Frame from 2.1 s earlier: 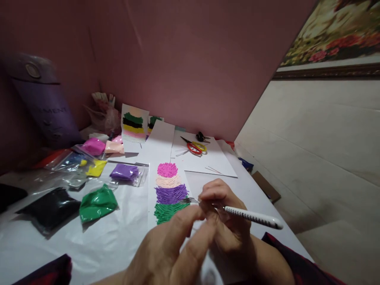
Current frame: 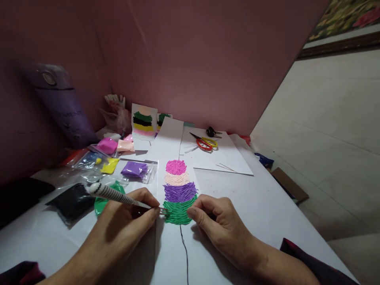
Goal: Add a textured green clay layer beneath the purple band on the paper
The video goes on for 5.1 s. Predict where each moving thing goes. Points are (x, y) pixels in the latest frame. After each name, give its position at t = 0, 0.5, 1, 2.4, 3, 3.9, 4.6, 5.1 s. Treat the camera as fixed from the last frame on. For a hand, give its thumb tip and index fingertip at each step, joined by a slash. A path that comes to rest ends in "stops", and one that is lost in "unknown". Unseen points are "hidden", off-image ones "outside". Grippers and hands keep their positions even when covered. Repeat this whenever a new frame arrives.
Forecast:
white-handled metal fork: (126, 199) (132, 198) (133, 199) (131, 196) (133, 193) (132, 193) (122, 192) (134, 202)
left hand: (160, 209)/(158, 217) (165, 209)/(161, 214) (163, 213)/(161, 216) (159, 210)/(157, 215) (155, 207)/(155, 210) (157, 206)/(155, 210) (156, 206)/(153, 211) (163, 214)/(159, 222)

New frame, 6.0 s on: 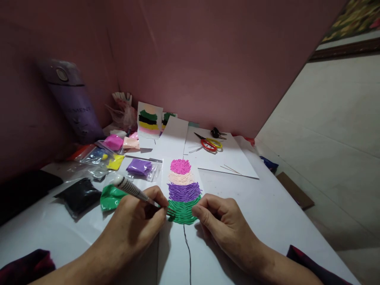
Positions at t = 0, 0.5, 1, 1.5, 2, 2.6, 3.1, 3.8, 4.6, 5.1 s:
white-handled metal fork: (142, 196) (141, 196) (142, 201) (151, 200) (157, 197) (154, 198) (154, 194) (155, 193) (154, 199) (155, 198)
left hand: (170, 208)/(167, 213) (167, 209)/(165, 215) (172, 213)/(170, 220) (177, 209)/(177, 216) (178, 208)/(177, 214) (178, 208)/(176, 215) (173, 207)/(173, 212) (174, 207)/(173, 212) (178, 211)/(177, 218) (173, 212)/(172, 218)

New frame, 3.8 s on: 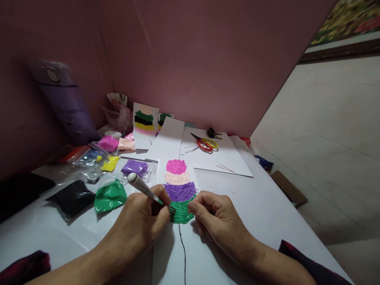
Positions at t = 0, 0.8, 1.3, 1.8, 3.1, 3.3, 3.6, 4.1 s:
white-handled metal fork: (150, 193) (149, 199) (150, 198) (145, 195) (141, 255) (160, 250) (189, 242) (239, 227)
left hand: (169, 207)/(168, 212) (173, 211)/(172, 218) (168, 212)/(167, 218) (162, 211)/(158, 217) (177, 238)/(180, 246) (181, 272)/outside (172, 240)/(184, 245) (94, 180)/(105, 185)
right hand: (188, 201)/(195, 218) (188, 201)/(195, 219) (187, 201)/(194, 219) (188, 201)/(194, 219) (211, 219)/(204, 221) outside/(167, 247) outside/(173, 281) (221, 214)/(201, 216)

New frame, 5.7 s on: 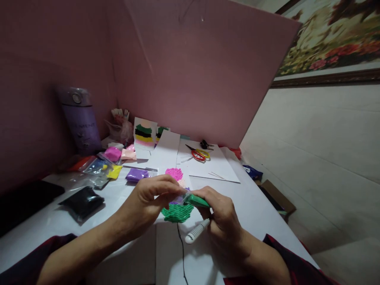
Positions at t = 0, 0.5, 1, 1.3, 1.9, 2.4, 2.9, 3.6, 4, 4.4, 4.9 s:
white-handled metal fork: (204, 226) (205, 230) (211, 230) (215, 223) (209, 230) (218, 209) (211, 221) (218, 204) (212, 216) (212, 212) (211, 208)
plastic bag of green clay: (196, 200) (196, 206) (202, 204) (200, 207) (198, 211) (203, 198) (199, 206) (201, 199) (198, 202) (195, 200) (197, 197)
left hand: (179, 192)/(191, 195) (180, 204)/(186, 206) (181, 201)/(186, 205) (182, 207)/(187, 207) (178, 208)/(181, 219) (180, 199)/(183, 206) (178, 208)/(182, 213) (180, 193)/(179, 199) (182, 203)/(184, 204) (184, 198)/(177, 203) (181, 197)/(182, 193)
right hand: (201, 205)/(187, 197) (197, 210)/(187, 207) (196, 210)/(190, 209) (199, 215)/(200, 222) (195, 220)/(198, 228) (196, 202)/(204, 212) (193, 215)/(195, 222) (193, 201)/(203, 213) (193, 210)/(201, 218) (194, 201)/(202, 213) (193, 201)/(202, 213)

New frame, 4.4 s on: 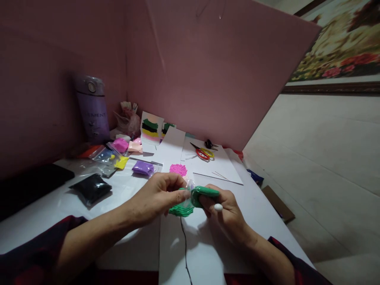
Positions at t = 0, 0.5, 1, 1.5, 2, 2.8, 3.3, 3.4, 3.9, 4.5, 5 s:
white-handled metal fork: (218, 207) (217, 204) (214, 210) (215, 209) (217, 209) (221, 207) (222, 203) (221, 205) (212, 213) (212, 213) (216, 205)
small piece of green clay: hidden hidden hidden hidden hidden (182, 192) (184, 193) (183, 194) hidden hidden (179, 183)
left hand: (193, 191)/(185, 195) (190, 190)/(190, 187) (189, 193)/(186, 197) (191, 192)/(190, 192) (189, 191)/(186, 195) (186, 196)/(189, 198) (184, 195)/(191, 199) (183, 195)/(191, 198) (185, 193)/(190, 195) (188, 194)/(193, 194) (181, 186)/(186, 180)
right hand: (201, 196)/(208, 207) (200, 195)/(208, 207) (199, 196)/(207, 210) (199, 196)/(206, 210) (198, 198)/(206, 210) (196, 201)/(205, 214) (197, 200)/(204, 212) (195, 202)/(204, 213) (196, 202)/(204, 215) (195, 203)/(206, 215) (196, 196)/(203, 209)

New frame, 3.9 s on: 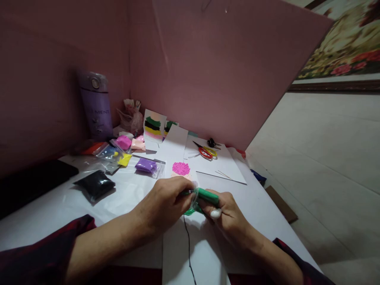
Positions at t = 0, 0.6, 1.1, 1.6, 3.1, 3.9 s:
white-handled metal fork: (217, 214) (217, 214) (221, 206) (222, 206) (226, 206) (227, 207)
small piece of green clay: hidden hidden (183, 182) (170, 190) hidden hidden
left hand: (190, 192)/(194, 194) (193, 194)/(197, 194) (186, 185)/(190, 179) (180, 177)/(182, 181) (200, 184)/(186, 189) (195, 186)/(188, 191)
right hand: (201, 202)/(208, 215) (200, 203)/(211, 215) (201, 196)/(207, 209) (203, 194)/(211, 209) stops

